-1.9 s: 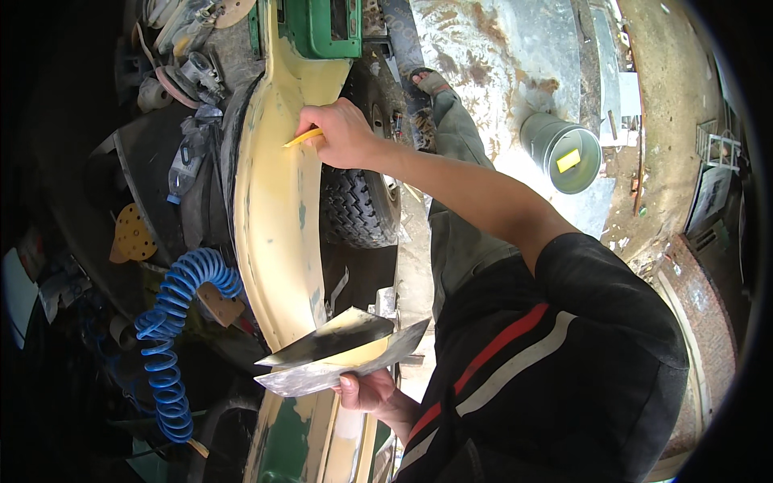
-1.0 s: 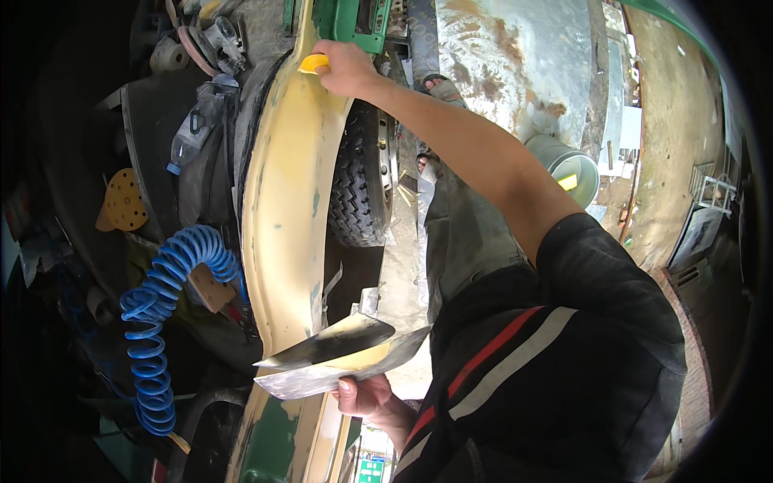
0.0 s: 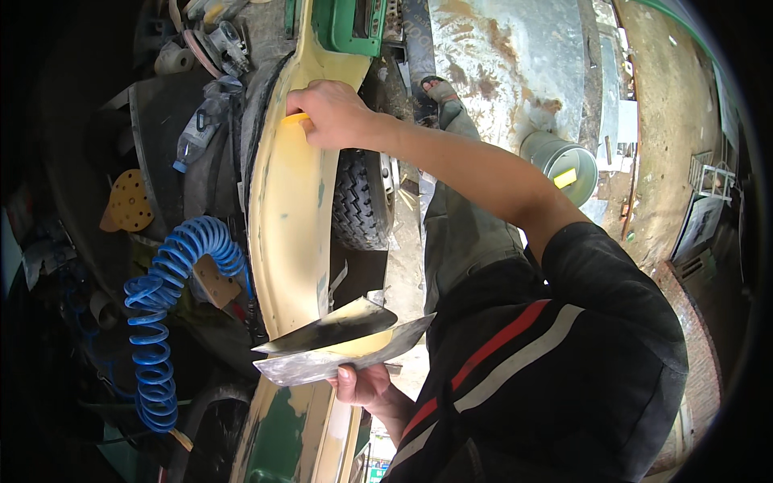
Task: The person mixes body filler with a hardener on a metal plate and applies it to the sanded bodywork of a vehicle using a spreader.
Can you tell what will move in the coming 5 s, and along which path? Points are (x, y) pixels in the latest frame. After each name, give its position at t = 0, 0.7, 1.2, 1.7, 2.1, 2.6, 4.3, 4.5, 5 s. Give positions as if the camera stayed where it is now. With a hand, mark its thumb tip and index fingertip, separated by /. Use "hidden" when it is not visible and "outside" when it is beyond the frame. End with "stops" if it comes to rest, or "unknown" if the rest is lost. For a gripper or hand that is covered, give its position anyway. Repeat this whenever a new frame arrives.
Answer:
yellow plastic spreader: (296, 118) (282, 261) (321, 63) (304, 69) (290, 114) (267, 244) (329, 95) (330, 106) (327, 152)
right hand: (312, 125)/(295, 116) (301, 254)/(290, 246) (330, 72)/(324, 61) (313, 77)/(304, 66) (307, 121)/(290, 112) (298, 243)/(288, 236) (331, 102)/(329, 92) (333, 111)/(328, 103) (340, 156)/(332, 147)

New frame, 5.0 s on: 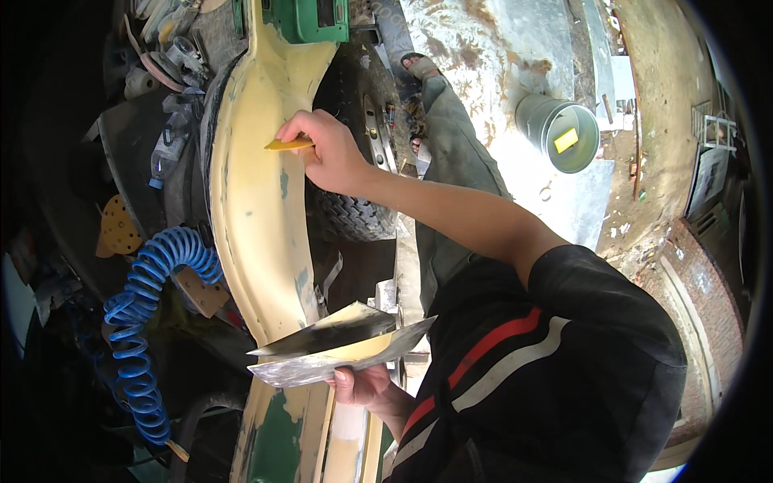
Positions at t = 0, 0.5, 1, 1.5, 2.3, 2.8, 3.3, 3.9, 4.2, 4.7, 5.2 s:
yellow plastic spreader: (289, 144) (301, 77) (317, 77) (299, 43) (316, 71) (314, 74) (306, 93) (309, 83) (298, 86) (314, 76) (312, 79)
metal mixing plates with body filler: (337, 348) (342, 342) (338, 340) (330, 328) (325, 303) (326, 301) (331, 302) (331, 302) (327, 297) (317, 292) (321, 300)
left hand: (339, 377)/(314, 343) (344, 374)/(317, 341) (340, 370)/(315, 333) (329, 357)/(305, 319) (324, 333)/(303, 294) (323, 329)/(305, 291) (328, 333)/(307, 290) (327, 334)/(306, 291) (323, 330)/(303, 285) (312, 324)/(290, 281) (316, 334)/(294, 288)
right hand: (304, 145)/(293, 137) (305, 85)/(301, 70) (311, 72)/(316, 63) (303, 47)/(299, 40) (306, 65)/(310, 59) (304, 68)/(307, 63) (305, 88)/(299, 81) (302, 69)/(309, 66) (293, 73)/(304, 72) (309, 63)/(316, 61) (305, 65)/(316, 62)

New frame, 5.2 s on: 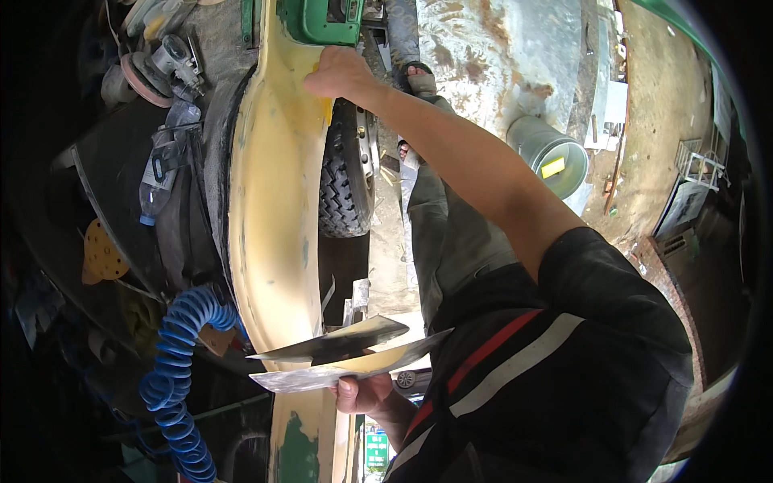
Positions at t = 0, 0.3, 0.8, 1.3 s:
yellow plastic spreader: (322, 99) (318, 110) (306, 106) (299, 118)
right hand: (317, 83)/(328, 77) (313, 94)/(319, 86) (303, 91)/(309, 86) (297, 111)/(298, 103)

